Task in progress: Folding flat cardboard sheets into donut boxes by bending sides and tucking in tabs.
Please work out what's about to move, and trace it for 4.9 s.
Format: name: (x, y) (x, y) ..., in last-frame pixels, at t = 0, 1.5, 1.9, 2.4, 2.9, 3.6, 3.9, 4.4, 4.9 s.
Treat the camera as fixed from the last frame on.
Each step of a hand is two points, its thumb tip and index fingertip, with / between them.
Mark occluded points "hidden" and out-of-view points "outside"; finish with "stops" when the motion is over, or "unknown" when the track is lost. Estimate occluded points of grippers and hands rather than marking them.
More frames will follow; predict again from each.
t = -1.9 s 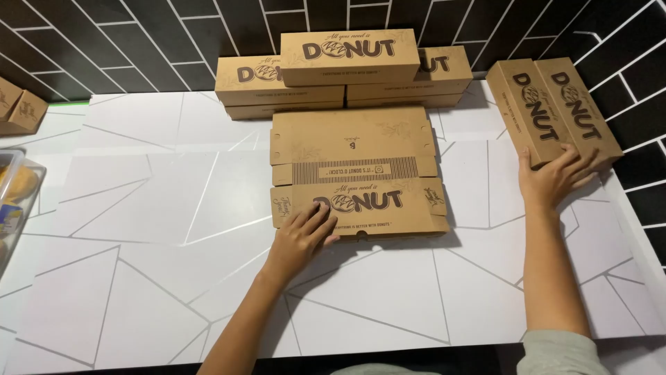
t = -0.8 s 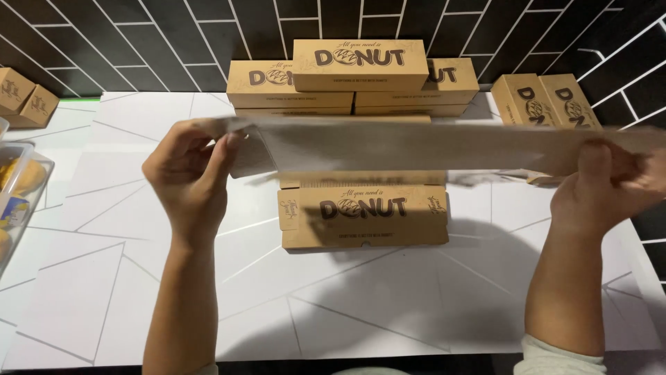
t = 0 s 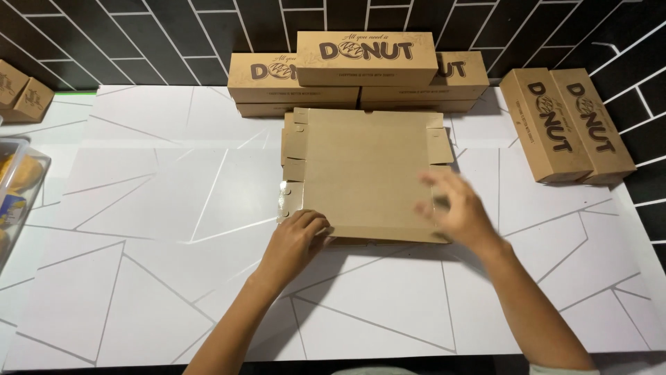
brown cardboard donut box: (366, 175) (363, 169) (365, 169) (364, 166) (359, 163) (353, 161) stops
left hand: (327, 239)/(328, 229) (267, 208)/(259, 214) (305, 223)/(281, 205) (302, 215)/(288, 210) (312, 222)/(303, 211) (401, 223)/(404, 207) (421, 212)/(421, 207) stops
right hand: (412, 204)/(420, 179) (431, 231)/(448, 214) (434, 225)/(443, 214) (439, 219)/(455, 206) (427, 212)/(428, 203) (426, 197)/(420, 196) (435, 193)/(438, 178) (434, 200)/(439, 178) (434, 193)/(437, 181)

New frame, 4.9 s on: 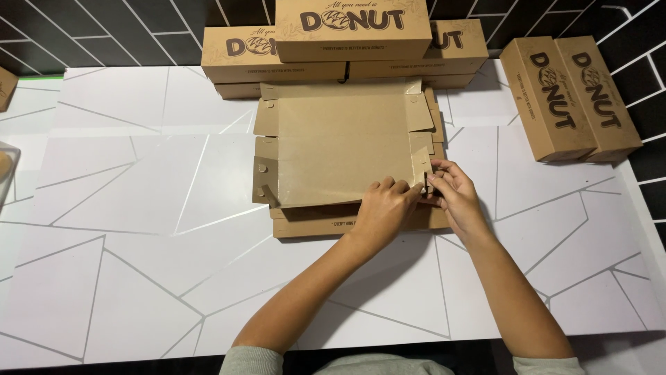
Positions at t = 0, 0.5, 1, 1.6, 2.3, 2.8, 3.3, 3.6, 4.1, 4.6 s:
brown cardboard donut box: (342, 146) (342, 147) (341, 145) (348, 151) (350, 144) (351, 144) (349, 155) (346, 157) (343, 157) (348, 158)
left hand: (413, 198)/(418, 190) (413, 199)/(418, 182) (401, 203)/(411, 192) (278, 195)/(277, 199) (288, 192)/(292, 199) (292, 196)/(284, 190) (260, 155)/(245, 169) (268, 138)/(270, 159) (281, 156)/(267, 161) (286, 156)/(274, 154)
right hand: (428, 177)/(431, 163) (426, 179)/(427, 166) (417, 199)/(426, 190) (333, 218)/(316, 202) (305, 211)/(290, 195) (310, 213)/(289, 201) (447, 155)/(446, 157) (439, 151)/(433, 158) (410, 150)/(409, 163) (411, 152)/(428, 145)

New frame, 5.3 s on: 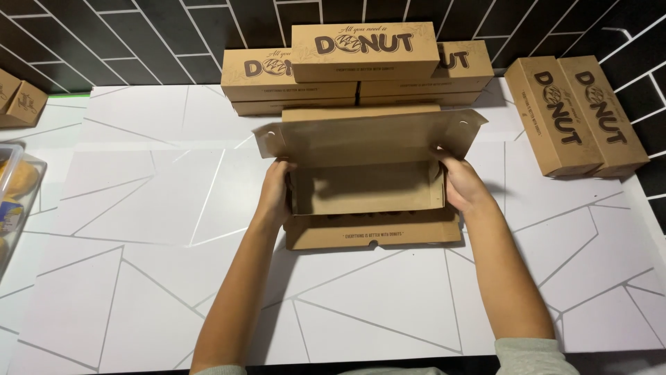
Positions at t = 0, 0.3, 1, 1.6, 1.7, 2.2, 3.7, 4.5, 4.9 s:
brown cardboard donut box: (366, 167) (367, 168) (352, 156) (333, 161) (335, 162) (333, 160) (333, 162) (370, 152) (392, 155)
left hand: (296, 164)/(294, 161) (293, 157)/(301, 163) (262, 152)/(232, 149) (401, 177)/(399, 172) (402, 180)/(400, 174) (397, 179)/(395, 178) (398, 182)/(400, 171) (286, 154)/(281, 179) (324, 165)/(315, 171)
right hand: (430, 140)/(423, 138) (431, 135)/(422, 136) (408, 164)/(417, 155) (401, 169)/(397, 165) (400, 174)/(399, 169) (398, 171)/(404, 169) (404, 170)/(404, 162) (434, 168)/(445, 161) (448, 148)/(465, 145)

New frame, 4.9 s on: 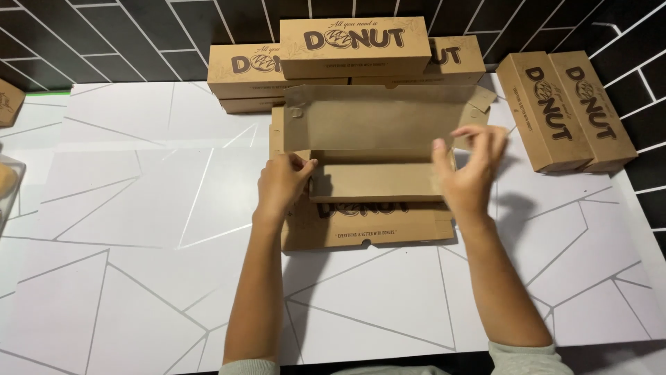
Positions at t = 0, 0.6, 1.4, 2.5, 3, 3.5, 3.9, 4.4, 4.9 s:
brown cardboard donut box: (383, 150) (402, 156) (403, 157) (399, 157) (377, 160) (347, 145) (281, 174) stops
left hand: (313, 162)/(305, 168) (330, 172)/(323, 171) (325, 172)/(324, 173) (331, 168)/(311, 167) (300, 164)/(294, 160) (277, 143)/(234, 119) (367, 154)/(343, 162) (358, 159)/(348, 163) (362, 161)/(350, 168)
right hand: (438, 142)/(455, 139) (342, 174)/(328, 152) (346, 184)/(329, 158) (373, 177)/(347, 169) (497, 132)/(488, 114) (421, 127)/(432, 98) (353, 155)/(355, 169) (368, 154)/(368, 145) (372, 151)/(372, 144)

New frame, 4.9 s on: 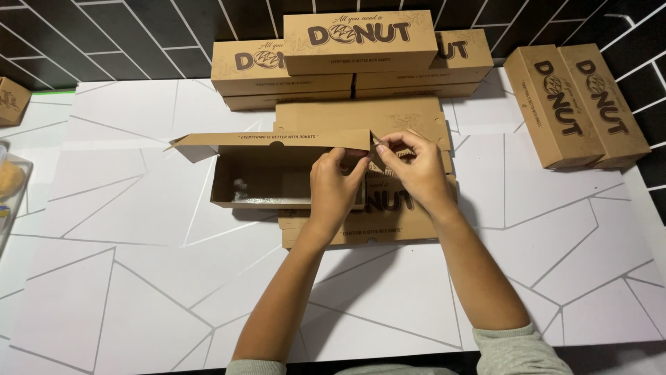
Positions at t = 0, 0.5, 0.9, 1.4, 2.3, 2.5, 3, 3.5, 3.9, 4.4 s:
brown cardboard donut box: (289, 169) (291, 168) (293, 166) (304, 156) (409, 144) (413, 141) (417, 135) stops
left hand: (370, 159)/(357, 166) (374, 159)/(366, 158) (370, 154)/(368, 148) (365, 168)/(386, 148) (336, 185)/(345, 169) (340, 175)/(338, 166) (347, 164)/(345, 156) (352, 166)/(349, 157) stops
right hand: (380, 149)/(379, 142) (379, 146)/(383, 141) (377, 151)/(379, 139) (391, 151)/(395, 145) (339, 178)/(352, 189) (358, 168)/(373, 169) (356, 161)/(370, 151) (359, 163)/(366, 151) (360, 166)/(360, 152) (358, 165)/(355, 153)

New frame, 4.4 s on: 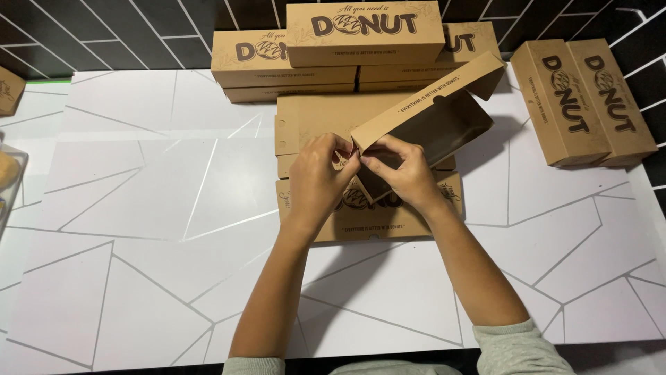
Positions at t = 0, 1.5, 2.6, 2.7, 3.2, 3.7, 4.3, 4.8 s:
brown cardboard donut box: (424, 127) (421, 125) (376, 153) (372, 160) (372, 173) (389, 185) (551, 112) (525, 110)
left hand: (358, 156)/(349, 153) (342, 145)/(341, 136) (293, 150)/(300, 123) (290, 162)/(297, 135) (307, 183)/(297, 154) (304, 193)/(307, 166) stops
right hand: (362, 160)/(358, 148) (364, 161)/(347, 136) (476, 152)/(453, 120) (465, 170)/(442, 131) (441, 184)/(441, 149) (445, 228)/(454, 183) (539, 173)/(586, 171) (515, 160)/(557, 158)

